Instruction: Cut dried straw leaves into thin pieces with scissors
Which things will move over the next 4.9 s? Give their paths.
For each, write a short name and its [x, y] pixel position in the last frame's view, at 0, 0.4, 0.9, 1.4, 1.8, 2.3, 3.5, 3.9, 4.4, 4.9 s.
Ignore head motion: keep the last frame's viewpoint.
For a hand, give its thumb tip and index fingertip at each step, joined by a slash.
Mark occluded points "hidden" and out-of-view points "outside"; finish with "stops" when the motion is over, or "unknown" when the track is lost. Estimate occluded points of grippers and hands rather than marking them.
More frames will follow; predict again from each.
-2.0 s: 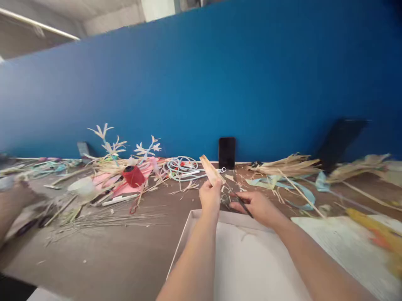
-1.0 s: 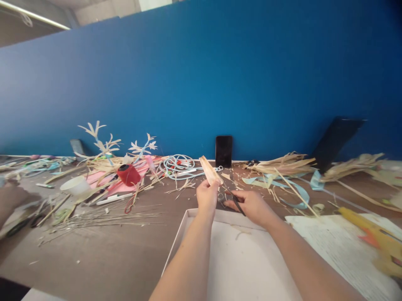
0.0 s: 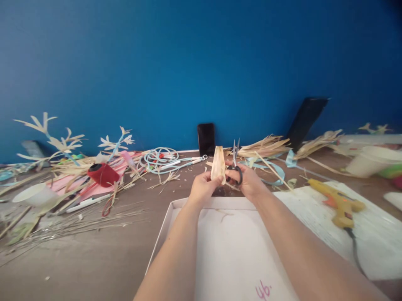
pale dried straw leaf: [219, 165] [200, 160] [190, 157] [185, 157] [190, 157] [198, 160] [199, 160] [200, 160] [200, 159] [202, 156]
black-handled scissors: [236, 166] [224, 178] [224, 187] [223, 187] [223, 186] [220, 182] [217, 178] [218, 178] [219, 178] [223, 178]
left hand: [223, 177]/[222, 179] [205, 171]/[205, 173] [198, 167]/[199, 169] [194, 167]/[196, 168] [199, 167]/[200, 168] [208, 170]/[209, 171] [208, 170]/[210, 173] [208, 170]/[210, 172] [207, 170]/[209, 172] [204, 167]/[207, 171]
right hand: [226, 172]/[222, 163] [213, 184]/[212, 175] [215, 192]/[212, 186] [215, 194]/[212, 187] [214, 193]/[211, 186] [211, 187]/[208, 181] [210, 185]/[208, 182] [210, 186]/[209, 182] [212, 184]/[210, 180] [213, 182]/[212, 178]

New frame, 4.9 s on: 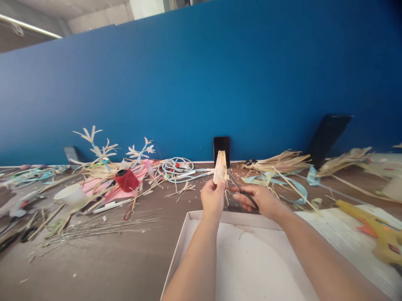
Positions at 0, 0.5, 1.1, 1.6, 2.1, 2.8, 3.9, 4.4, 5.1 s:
pale dried straw leaf: [220, 168] [220, 167] [221, 166] [220, 168] [222, 166] [224, 168] [206, 167] [196, 169] [203, 171]
black-handled scissors: [242, 191] [242, 191] [242, 191] [242, 193] [242, 191] [246, 191] [247, 195] [239, 200] [237, 199]
left hand: [223, 179]/[225, 184] [219, 177]/[221, 184] [215, 175]/[216, 182] [211, 175]/[212, 180] [217, 176]/[217, 182] [217, 175]/[215, 179] [214, 179]/[212, 178] [208, 177]/[206, 176] [215, 178]/[214, 178]
right hand: [233, 195]/[230, 191] [234, 196]/[230, 190] [234, 197]/[230, 191] [235, 199]/[230, 192] [235, 196]/[230, 189] [240, 197]/[234, 192] [238, 201]/[236, 194] [230, 208]/[231, 210] [230, 207]/[228, 201]

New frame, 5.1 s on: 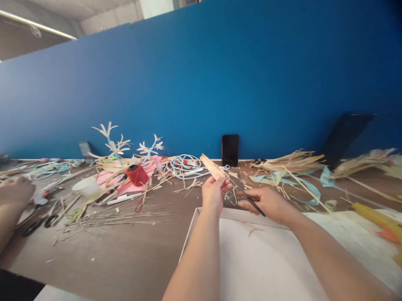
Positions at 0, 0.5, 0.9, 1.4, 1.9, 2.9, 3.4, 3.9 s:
pale dried straw leaf: [213, 168] [213, 168] [216, 168] [220, 168] [223, 169] [227, 171] [227, 171] [225, 174]
left hand: [224, 176]/[224, 175] [226, 175]/[225, 175] [227, 177]/[228, 178] [230, 179]/[231, 180] [233, 180]/[234, 181] [238, 183]/[239, 185] [238, 184]/[239, 186] [229, 177]/[229, 181]

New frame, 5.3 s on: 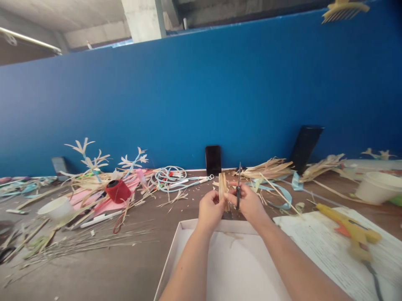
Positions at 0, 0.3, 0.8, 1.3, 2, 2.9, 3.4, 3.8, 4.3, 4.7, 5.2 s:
pale dried straw leaf: [222, 186] [225, 188] [226, 189] [205, 183] [193, 179] [196, 181] [196, 182] [196, 180] [200, 177] stops
black-handled scissors: [239, 189] [241, 189] [242, 188] [235, 193] [227, 208] [227, 206] [227, 206] [230, 202] [227, 210] [228, 208] [230, 206]
left hand: [226, 196]/[224, 201] [227, 198]/[226, 201] [227, 196]/[224, 200] [208, 187]/[207, 190] [202, 184]/[199, 186] [204, 185]/[202, 186] stops
right hand: [227, 195]/[230, 183] [230, 195]/[230, 184] [232, 191]/[231, 183] [226, 194]/[223, 189] [220, 216]/[214, 204] [218, 212]/[216, 202] [218, 210]/[216, 202] [219, 205]/[218, 197] [217, 215]/[215, 209] [218, 213]/[217, 207] [219, 209]/[219, 205]

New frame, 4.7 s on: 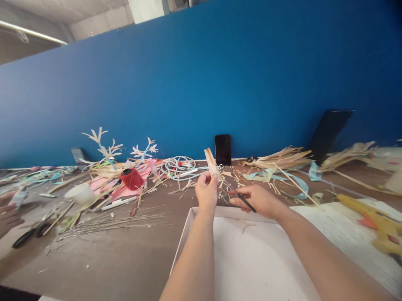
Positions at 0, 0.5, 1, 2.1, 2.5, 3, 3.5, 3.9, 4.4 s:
pale dried straw leaf: [212, 164] [210, 164] [203, 166] [214, 165] stops

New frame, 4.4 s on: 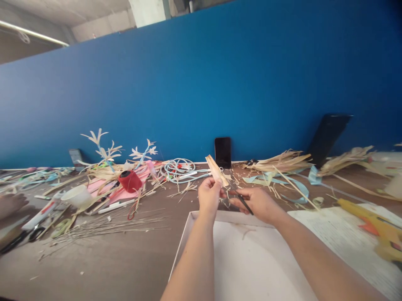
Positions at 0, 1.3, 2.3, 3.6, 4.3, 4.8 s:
pale dried straw leaf: [215, 171] [221, 172] [221, 171] [219, 171] [222, 172] [223, 173]
left hand: [221, 179]/[221, 182] [226, 181]/[225, 185] [222, 179]/[220, 184] [211, 175]/[210, 180] [213, 174]/[213, 180] [216, 176]/[216, 180]
right hand: [231, 201]/[228, 196] [231, 199]/[230, 199] [231, 194]/[229, 191] [232, 198]/[229, 195] [234, 196]/[230, 192] [237, 197]/[233, 192]

